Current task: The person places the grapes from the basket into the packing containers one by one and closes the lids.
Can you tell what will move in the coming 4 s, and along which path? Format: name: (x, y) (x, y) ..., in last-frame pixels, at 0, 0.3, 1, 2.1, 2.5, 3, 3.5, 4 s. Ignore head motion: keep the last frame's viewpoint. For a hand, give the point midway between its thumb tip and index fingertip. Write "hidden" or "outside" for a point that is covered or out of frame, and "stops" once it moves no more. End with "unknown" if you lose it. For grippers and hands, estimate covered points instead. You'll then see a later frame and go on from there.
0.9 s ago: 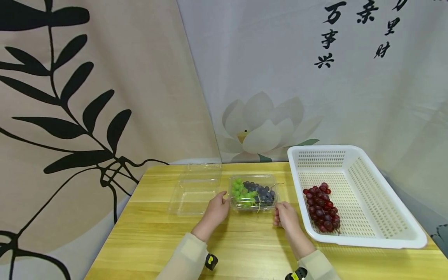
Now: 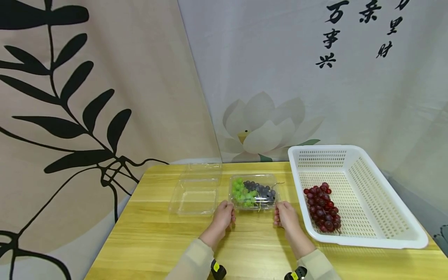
clear container of green and black grapes: (253, 192) (254, 191) (255, 184) stops
left hand: (229, 207) (230, 208) (233, 198) (236, 205) (214, 193) (177, 189) (166, 196) (167, 199)
right hand: (271, 205) (272, 206) (271, 198) (262, 203) (272, 194) (314, 189) (320, 193) (314, 201)

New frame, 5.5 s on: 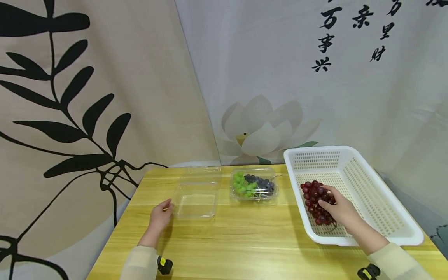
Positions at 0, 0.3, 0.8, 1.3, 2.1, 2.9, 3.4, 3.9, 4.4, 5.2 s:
bunch of red grapes: (318, 202) (318, 193) (313, 184) (304, 177) (265, 168) (228, 172) (210, 176) (198, 180) (192, 188) (191, 200)
right hand: (316, 193) (316, 186) (311, 182) (301, 176) (263, 168) (225, 174) (208, 180) (196, 186) (190, 192) (190, 204)

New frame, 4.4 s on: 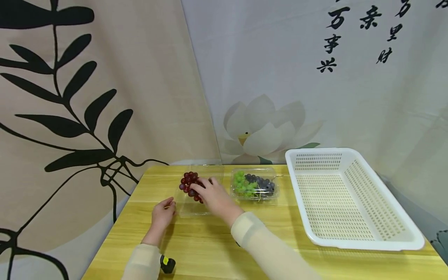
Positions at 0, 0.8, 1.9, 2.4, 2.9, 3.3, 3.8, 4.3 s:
bunch of red grapes: (193, 187) (192, 198) (195, 200) stops
right hand: (190, 191) (191, 203) (201, 200) (209, 182) (212, 179) (211, 178) stops

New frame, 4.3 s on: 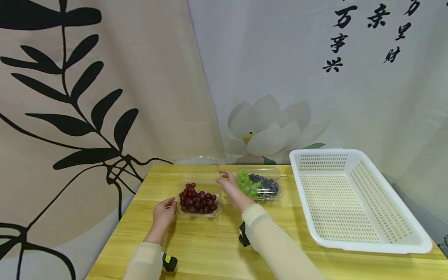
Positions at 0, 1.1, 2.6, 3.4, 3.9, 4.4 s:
right hand: (214, 175) (212, 193) (209, 215) (212, 212) (217, 200) (216, 200)

